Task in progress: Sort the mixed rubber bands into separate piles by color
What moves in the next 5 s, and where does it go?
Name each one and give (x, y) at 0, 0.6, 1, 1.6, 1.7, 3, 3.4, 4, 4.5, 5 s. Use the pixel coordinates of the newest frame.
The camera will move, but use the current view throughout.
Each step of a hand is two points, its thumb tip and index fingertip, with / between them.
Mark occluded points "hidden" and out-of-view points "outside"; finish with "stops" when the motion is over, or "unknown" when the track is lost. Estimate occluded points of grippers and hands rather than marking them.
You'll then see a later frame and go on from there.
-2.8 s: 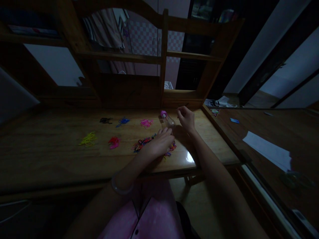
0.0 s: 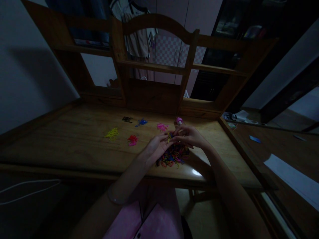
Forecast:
small bunch of yellow rubber bands: (169, 137) (169, 137) (166, 140) (112, 133) (112, 133) hidden hidden hidden hidden hidden
left hand: (170, 136)/(172, 132) (174, 140)/(176, 132) (164, 135)/(171, 134) (104, 121)/(113, 123) (108, 122)/(115, 123) (145, 122)/(146, 118) (130, 144)/(135, 143) (131, 144)/(134, 144) (150, 130)/(155, 129) (162, 124)/(164, 121)
right hand: (175, 139)/(175, 136) (175, 136)/(175, 136) (177, 134)/(177, 134) (173, 137)/(174, 137) (172, 137)/(173, 138) (171, 136)/(172, 138) (171, 136)/(173, 137) (171, 135)/(172, 137) (172, 134)/(173, 135) (175, 132)/(176, 134)

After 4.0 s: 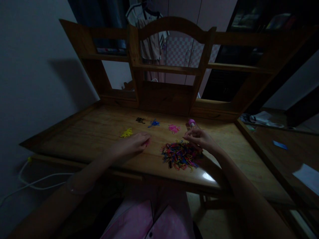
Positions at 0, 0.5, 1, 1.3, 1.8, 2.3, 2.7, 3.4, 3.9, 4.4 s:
left hand: (145, 144)/(147, 145) (163, 132)/(167, 130) (175, 125)/(177, 123) (170, 122)/(171, 121) (177, 129)/(179, 129) (169, 126)/(168, 126) (143, 137)/(145, 137) (151, 140)/(150, 141) (150, 130)/(152, 129) (148, 136)/(149, 137)
right hand: (185, 137)/(186, 139) (186, 136)/(187, 137) (189, 134)/(189, 136) stops

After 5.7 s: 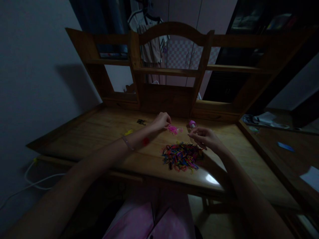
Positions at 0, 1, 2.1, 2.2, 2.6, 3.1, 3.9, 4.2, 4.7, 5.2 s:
left hand: (169, 125)/(171, 126) (154, 112)/(158, 111) (154, 120)/(155, 123) stops
right hand: (190, 135)/(192, 137) (173, 121)/(174, 124) (174, 144)/(170, 142) (174, 144)/(169, 144) (175, 143)/(173, 140) (185, 149)/(183, 150) (187, 151)/(189, 151) (189, 152)/(188, 147) (187, 150)/(187, 148) (191, 162)/(187, 160)

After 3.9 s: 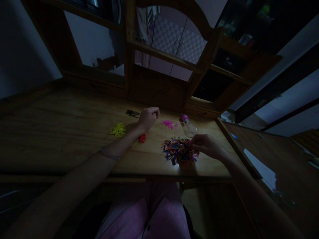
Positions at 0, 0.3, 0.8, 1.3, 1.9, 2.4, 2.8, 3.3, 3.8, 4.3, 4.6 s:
small bunch of red rubber bands: hidden hidden hidden hidden (189, 152) (193, 147) (146, 137) (145, 136) (145, 139) hidden hidden
left hand: (155, 115)/(157, 118) (155, 115)/(157, 119) (155, 115)/(158, 119) (155, 116)/(158, 119) (155, 116)/(158, 119) (155, 114)/(157, 118) (145, 108)/(148, 110) (146, 108)/(150, 111) (149, 110)/(152, 113) (161, 121)/(163, 125) (171, 145)/(174, 144)
right hand: (191, 147)/(191, 147) (194, 148)/(191, 143) (192, 146)/(189, 144) (194, 157)/(189, 155) (191, 155)/(188, 157) (192, 148)/(192, 148) (151, 139)/(148, 137) (148, 135)/(146, 135) (173, 137)/(170, 137) (186, 165)/(180, 164) (187, 163)/(181, 159)

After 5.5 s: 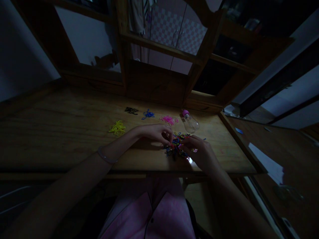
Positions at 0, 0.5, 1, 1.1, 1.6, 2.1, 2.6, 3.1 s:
red rubber band: (181, 142) (173, 140) (145, 133) (143, 132) hidden hidden hidden hidden
left hand: (170, 146)/(172, 144) (170, 143)/(172, 141) (155, 98)/(156, 105) (152, 97)/(154, 104) (171, 125)/(171, 125) (171, 148)/(174, 145) (173, 148)/(173, 147) (172, 146)/(173, 145)
right hand: (184, 146)/(181, 145) (172, 144)/(171, 141) (149, 136)/(146, 135) (147, 136)/(143, 132) (176, 132)/(174, 130) (180, 151)/(177, 148) (185, 146)/(180, 142) (186, 142)/(185, 142)

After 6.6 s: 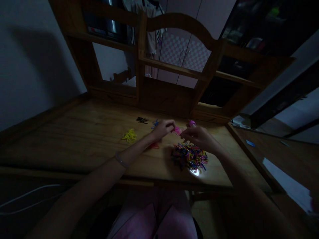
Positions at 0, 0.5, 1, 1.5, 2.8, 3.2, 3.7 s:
left hand: (172, 129)/(175, 132) (178, 148)/(179, 147) (181, 149)/(178, 148) (182, 147)/(180, 145) (181, 148)/(180, 146) (183, 154)/(184, 150) (187, 145)/(191, 141)
right hand: (183, 136)/(180, 138) (190, 167)/(189, 165) (185, 168)/(183, 166) (187, 165)/(185, 163) (181, 161)/(178, 159) (195, 151)/(196, 149) (188, 142)/(186, 139)

